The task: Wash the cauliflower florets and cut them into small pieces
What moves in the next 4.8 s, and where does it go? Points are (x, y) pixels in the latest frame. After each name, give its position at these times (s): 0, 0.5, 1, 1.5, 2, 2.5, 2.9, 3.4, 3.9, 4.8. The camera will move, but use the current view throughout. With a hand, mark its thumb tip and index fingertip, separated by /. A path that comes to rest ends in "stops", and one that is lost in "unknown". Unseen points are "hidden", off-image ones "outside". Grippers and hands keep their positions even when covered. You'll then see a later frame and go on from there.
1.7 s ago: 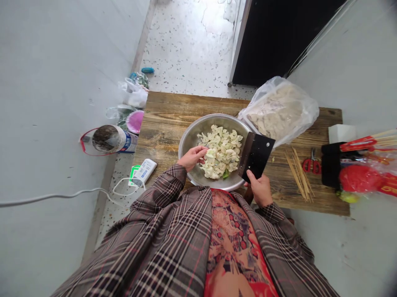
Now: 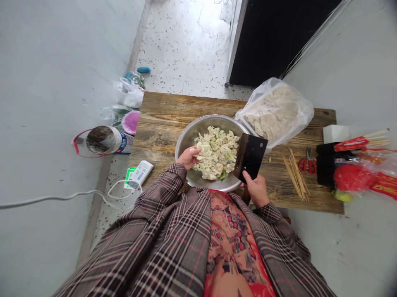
black cleaver with wooden handle: (250, 162) (245, 157) (248, 159) (245, 166) (242, 166) (238, 166) (236, 168) (236, 168) (231, 167) (239, 158)
cauliflower floret with long stem: (200, 153) (204, 151) (206, 160) (207, 166) (211, 166) (211, 164) (211, 165) (214, 170) (215, 170) (202, 155)
left hand: (203, 150)/(201, 149) (205, 150)/(203, 149) (211, 162)/(210, 161) (211, 168)/(210, 166) (214, 170)/(213, 164) (215, 169)/(212, 164) (215, 170)/(213, 168) (220, 174)/(217, 170) (219, 172)/(217, 171) (199, 155)/(197, 154)
right hand: (243, 171)/(243, 178) (238, 168)/(238, 170) (240, 174)/(238, 175) (237, 184)/(239, 197) (235, 185)/(238, 196) (235, 185)/(238, 195) (234, 186)/(239, 200) (233, 183)/(238, 197) (233, 183)/(230, 181) (236, 169)/(238, 175)

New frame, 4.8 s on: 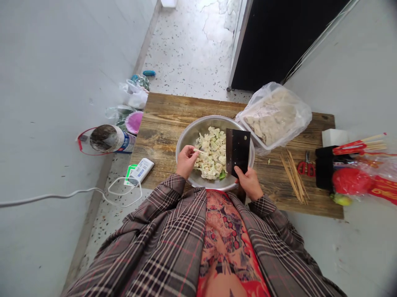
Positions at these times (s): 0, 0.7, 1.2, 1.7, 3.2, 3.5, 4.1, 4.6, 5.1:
black cleaver with wooden handle: (238, 157) (262, 157) (265, 157) (259, 156) (251, 154) (261, 154) (255, 154) (256, 156) (258, 156)
left hand: (199, 153)/(197, 152) (223, 156)/(228, 156) (213, 147)/(221, 142) (219, 138)/(224, 139) (215, 139)/(218, 136) (213, 133)/(212, 132) (211, 134)/(209, 131) (206, 134)/(205, 125) (222, 151)/(226, 152)
right hand: (233, 167)/(236, 173) (253, 164)/(251, 169) (255, 163)/(252, 168) (252, 163)/(250, 169) (245, 162)/(244, 168) (252, 161)/(250, 165) stops

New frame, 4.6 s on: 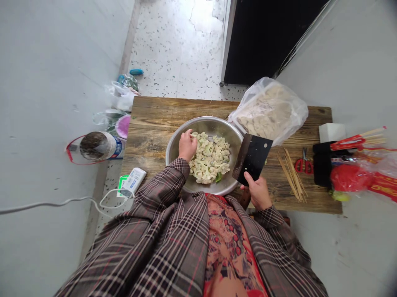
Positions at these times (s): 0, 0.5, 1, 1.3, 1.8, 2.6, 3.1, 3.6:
black cleaver with wooden handle: (251, 163) (253, 162) (250, 161) (249, 163) (247, 166) (249, 154) (195, 139) (190, 138)
left hand: (198, 140)/(196, 131) (216, 157)/(220, 157) (208, 149)/(210, 144) (205, 151)/(208, 147) (208, 159)/(207, 155) (225, 197)/(226, 181) (196, 171)/(192, 165) (199, 174)/(192, 167)
right hand: (244, 172)/(242, 172) (245, 171)/(244, 172) (243, 171)/(242, 173) (242, 173)/(241, 175) (240, 177)/(240, 179) (239, 165)/(235, 161) (216, 176)/(210, 173) (216, 185)/(216, 170)

